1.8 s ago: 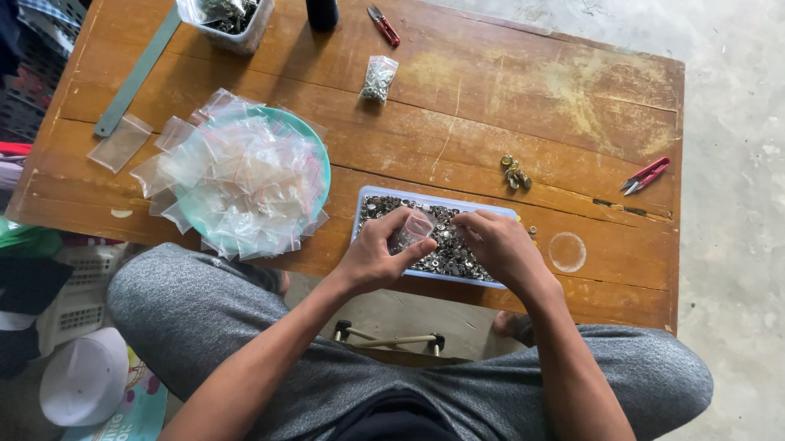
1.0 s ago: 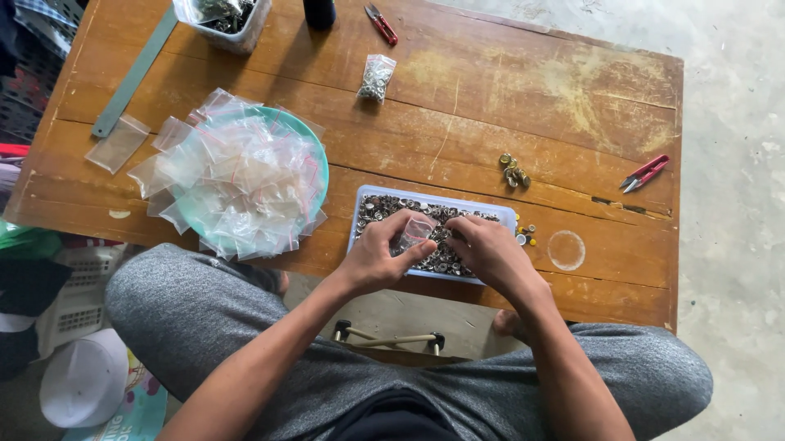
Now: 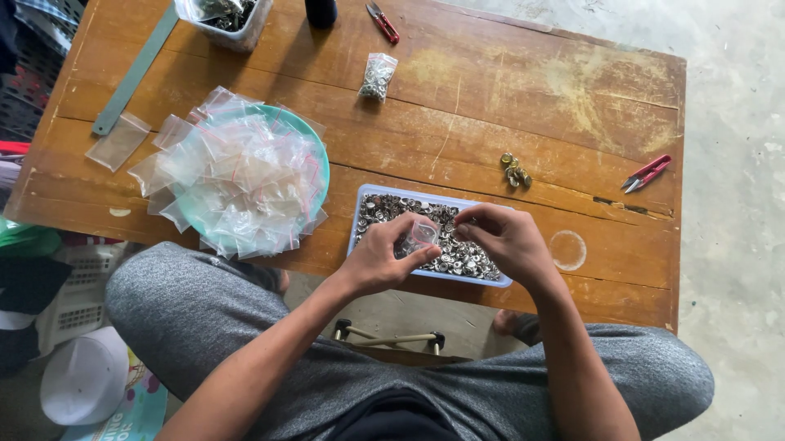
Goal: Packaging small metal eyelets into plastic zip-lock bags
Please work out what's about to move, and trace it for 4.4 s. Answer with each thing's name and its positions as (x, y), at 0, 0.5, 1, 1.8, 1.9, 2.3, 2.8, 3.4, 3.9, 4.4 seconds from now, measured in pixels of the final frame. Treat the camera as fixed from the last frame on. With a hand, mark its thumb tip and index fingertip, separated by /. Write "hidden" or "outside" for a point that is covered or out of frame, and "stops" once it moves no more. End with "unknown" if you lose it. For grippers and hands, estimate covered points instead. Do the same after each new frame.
small zip-lock bag of eyelets: (421, 236) (426, 247) (426, 247) (436, 241) (434, 236) (419, 226) (419, 233) (426, 237) (425, 229) (417, 224)
left hand: (440, 250)/(437, 229) (445, 263)/(441, 240) (446, 264)/(441, 237) (450, 267)/(448, 236) (441, 258)/(440, 229) (441, 244)/(431, 221) (439, 248)/(432, 222) (440, 248)/(435, 231) (440, 252)/(436, 212) (435, 245)/(427, 219)
right hand: (460, 230)/(454, 220) (453, 239)/(442, 230) (458, 235)/(444, 227) (474, 215)/(455, 199) (478, 216)/(460, 202) (439, 248)/(437, 241) (455, 238)/(446, 228) (449, 231)/(442, 221) (470, 237)/(463, 221) (418, 253)/(420, 237)

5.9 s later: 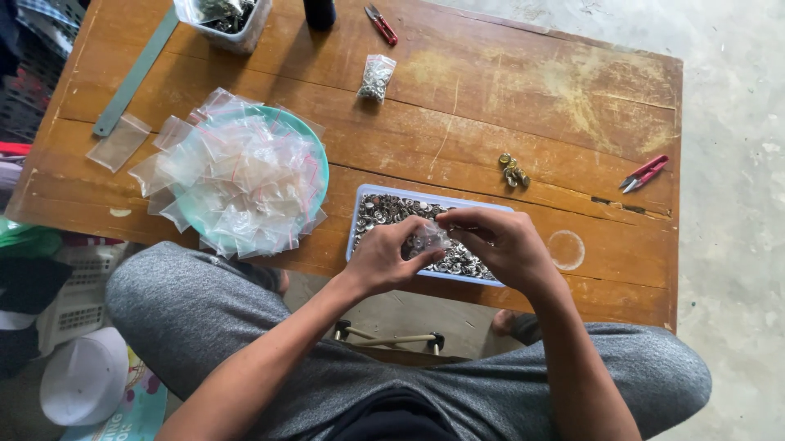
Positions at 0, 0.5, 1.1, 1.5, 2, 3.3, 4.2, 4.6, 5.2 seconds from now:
left hand: (440, 253)/(432, 233) (439, 247)/(436, 236) (439, 253)/(439, 224) (436, 244)/(431, 226) (437, 253)/(432, 235) (439, 244)/(430, 213) (437, 244)/(432, 220) (441, 252)/(436, 228) (443, 258)/(440, 231)
right hand: (452, 235)/(441, 219) (459, 237)/(453, 223) (440, 263)/(440, 242) (447, 239)/(444, 242) (451, 231)/(444, 217) (437, 247)/(439, 235) (452, 233)/(446, 221) (454, 238)/(439, 226) (457, 236)/(445, 229)

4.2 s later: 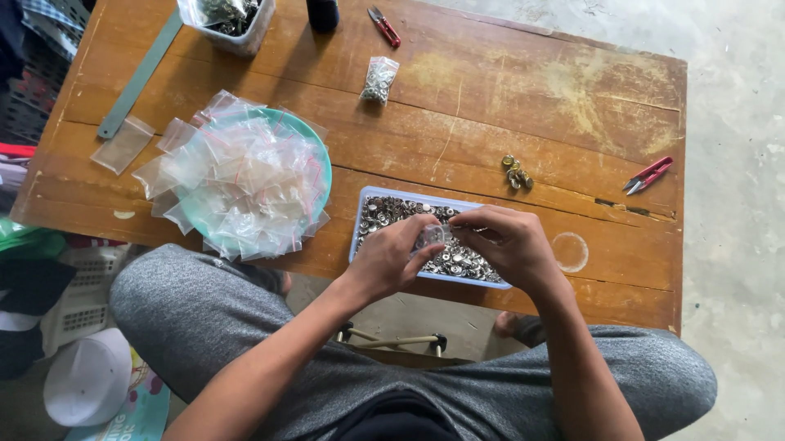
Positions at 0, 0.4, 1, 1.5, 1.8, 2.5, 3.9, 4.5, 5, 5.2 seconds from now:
left hand: (442, 247)/(437, 222) (447, 254)/(442, 231) (449, 260)/(445, 234) (446, 265)/(453, 230) (447, 265)/(454, 232) (447, 250)/(443, 233) (443, 239)/(427, 230) (445, 246)/(431, 224) (445, 246)/(439, 227) (444, 247)/(439, 228)
right hand: (458, 235)/(452, 223) (460, 241)/(445, 229) (463, 239)/(451, 232) (465, 236)/(455, 234) (469, 235)/(457, 226) (478, 244)/(467, 242) (439, 243)/(441, 228) (457, 238)/(449, 226) (459, 242)/(453, 232) (463, 240)/(455, 232)

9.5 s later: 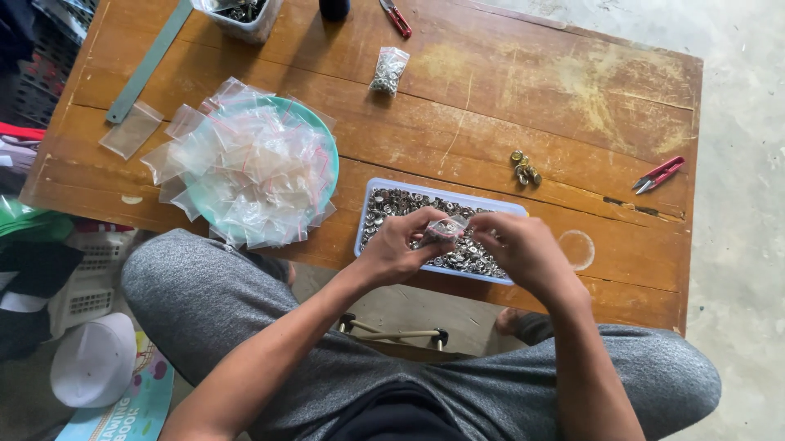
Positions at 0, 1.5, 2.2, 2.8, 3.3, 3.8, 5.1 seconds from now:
small zip-lock bag of eyelets: (442, 232) (435, 232) (425, 89) (415, 66) (414, 75) (418, 81) (418, 81)
left hand: (455, 250)/(455, 225) (440, 214)/(448, 211) (439, 242)/(451, 226) (433, 224)/(442, 212) (431, 223)/(436, 211) (424, 227)/(431, 217) (380, 182)/(381, 142)
right hand: (479, 239)/(468, 223) (447, 230)/(447, 226) (436, 71)/(436, 70) (422, 48)/(427, 52) (423, 55)/(421, 53) (449, 66)/(451, 50) (465, 243)/(454, 231)

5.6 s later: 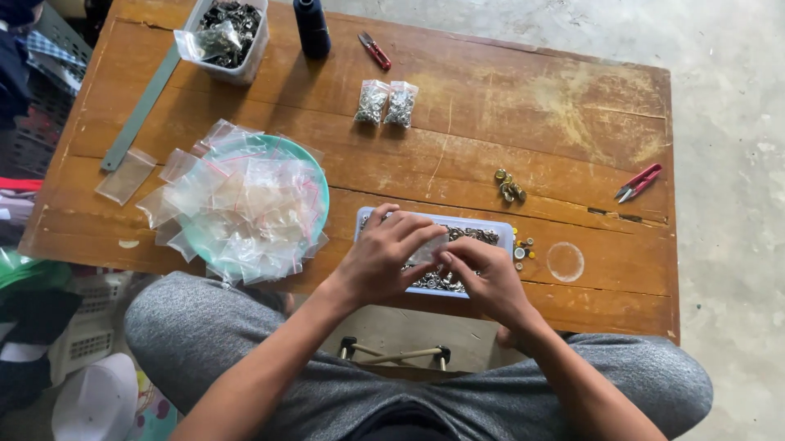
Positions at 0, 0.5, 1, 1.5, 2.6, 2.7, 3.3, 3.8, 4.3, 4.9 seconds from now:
empty clear zip-lock bag: (428, 250) (441, 243) (433, 268) (436, 270) (440, 274) (426, 267) (445, 243) (433, 254) (442, 276) (430, 264)
left hand: (435, 265)/(444, 228) (437, 255)/(433, 254) (428, 265)/(412, 270) (442, 282)/(445, 248) (450, 299)/(454, 256) (441, 286)/(448, 245) (410, 231)/(413, 230) (412, 235)/(419, 220) (453, 294)/(451, 258) (441, 279)/(442, 247)
right hand: (446, 255)/(436, 255) (431, 268)/(434, 265) (438, 266)/(442, 261) (443, 267)/(445, 269) (435, 272)/(443, 279) (437, 275)/(441, 279) (451, 256)/(456, 254) (444, 267)/(440, 257) (449, 274)/(431, 249) (448, 268)/(438, 243)

